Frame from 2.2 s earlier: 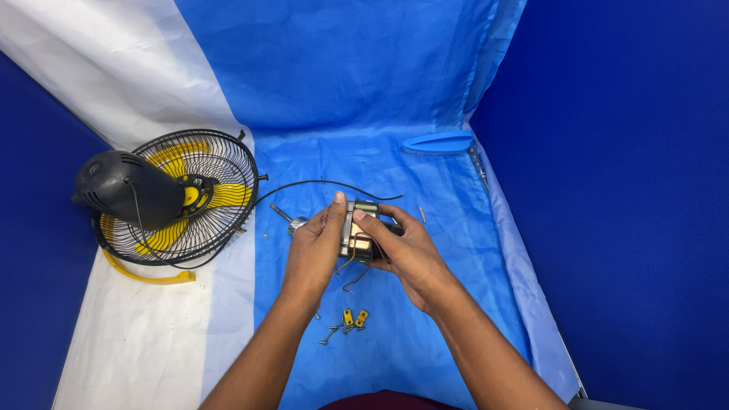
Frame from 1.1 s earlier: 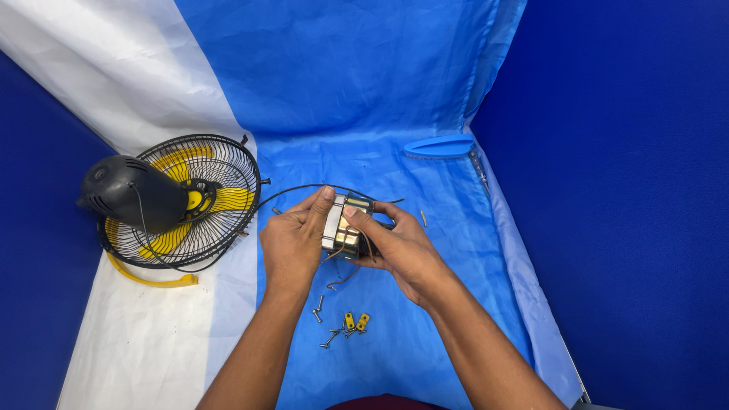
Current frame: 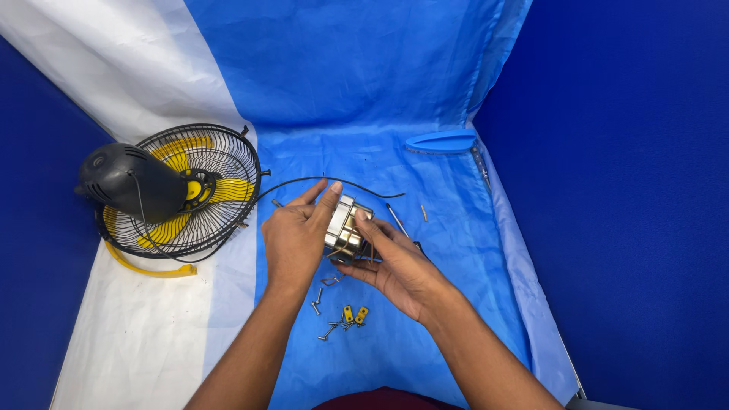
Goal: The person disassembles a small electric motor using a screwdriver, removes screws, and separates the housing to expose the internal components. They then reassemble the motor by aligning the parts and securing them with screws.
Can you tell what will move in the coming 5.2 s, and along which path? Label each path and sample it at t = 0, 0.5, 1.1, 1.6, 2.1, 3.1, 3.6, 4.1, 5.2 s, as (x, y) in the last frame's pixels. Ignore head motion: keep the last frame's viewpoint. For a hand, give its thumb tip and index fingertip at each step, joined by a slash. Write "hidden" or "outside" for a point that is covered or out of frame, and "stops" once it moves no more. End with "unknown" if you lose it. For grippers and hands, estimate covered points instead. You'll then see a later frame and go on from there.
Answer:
metal electric motor with wires: (346, 231) (358, 233) (339, 235) (339, 234) (338, 235) (352, 239) (351, 240) (353, 235) (361, 233)
left hand: (337, 188)/(337, 220) (338, 198)/(357, 222) (307, 209)/(328, 227) (310, 206)/(335, 218) (311, 211)/(329, 226) (326, 200)/(337, 215) (329, 203)/(341, 239) (326, 207)/(343, 221) (331, 203)/(342, 223)
right hand: (365, 211)/(346, 222) (388, 195)/(346, 245) (319, 276)/(343, 198) (318, 256)/(351, 210) (318, 257)/(342, 210) (336, 235)/(376, 199) (336, 237)/(386, 209) (335, 235)/(352, 221) (348, 226)/(372, 205)

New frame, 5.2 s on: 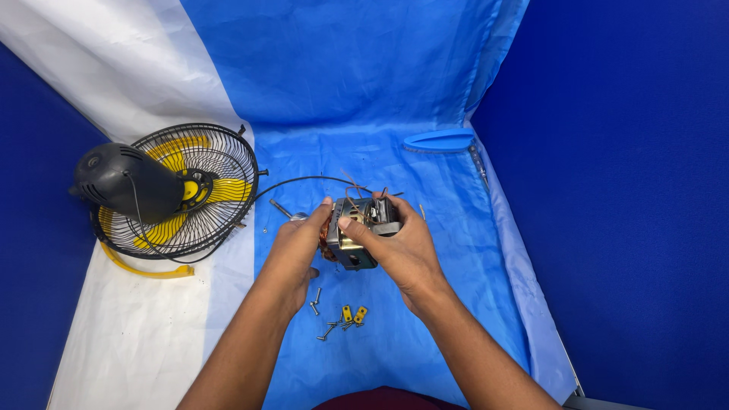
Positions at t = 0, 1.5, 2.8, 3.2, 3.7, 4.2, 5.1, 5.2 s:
metal electric motor with wires: (358, 231) (344, 213) (356, 218) (352, 220) (353, 218) (347, 217) (372, 215) (372, 219)
left hand: (327, 201)/(339, 222) (311, 178)/(337, 197) (334, 175)/(336, 220) (319, 170)/(330, 211) (319, 177)/(331, 204) (307, 182)/(319, 196) (349, 204)/(361, 211) (352, 211)/(365, 211)
right hand: (344, 224)/(369, 203) (319, 244)/(361, 186) (357, 192)/(352, 189) (338, 204)/(352, 194) (341, 196)/(349, 191) (334, 200)/(344, 192) (399, 181)/(372, 212) (398, 183)/(370, 212)

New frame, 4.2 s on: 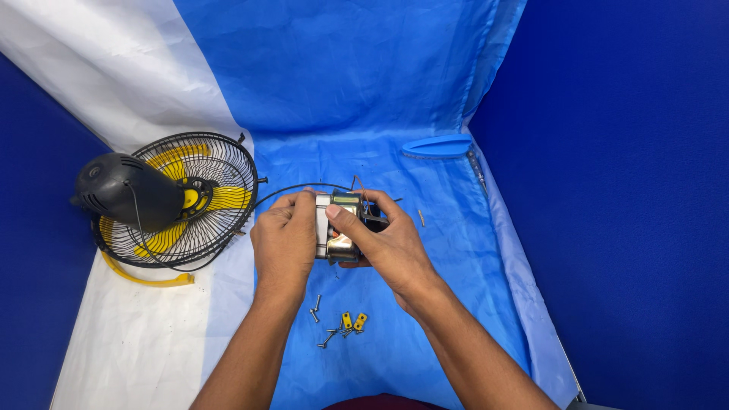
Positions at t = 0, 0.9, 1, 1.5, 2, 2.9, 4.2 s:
metal electric motor with wires: (345, 227) (370, 224) (370, 228) (336, 239) (346, 235) stops
left hand: (306, 192)/(318, 206) (347, 214)/(359, 220) (350, 220)/(363, 220) (309, 212)/(333, 229) (316, 202)/(342, 232) (307, 204)/(333, 213) (316, 197)/(327, 216)
right hand: (332, 210)/(343, 202) (396, 191)/(370, 221) (396, 193)/(369, 221) (316, 276)/(345, 206) (331, 231)/(364, 225) (326, 225)/(354, 228) (342, 214)/(339, 242)

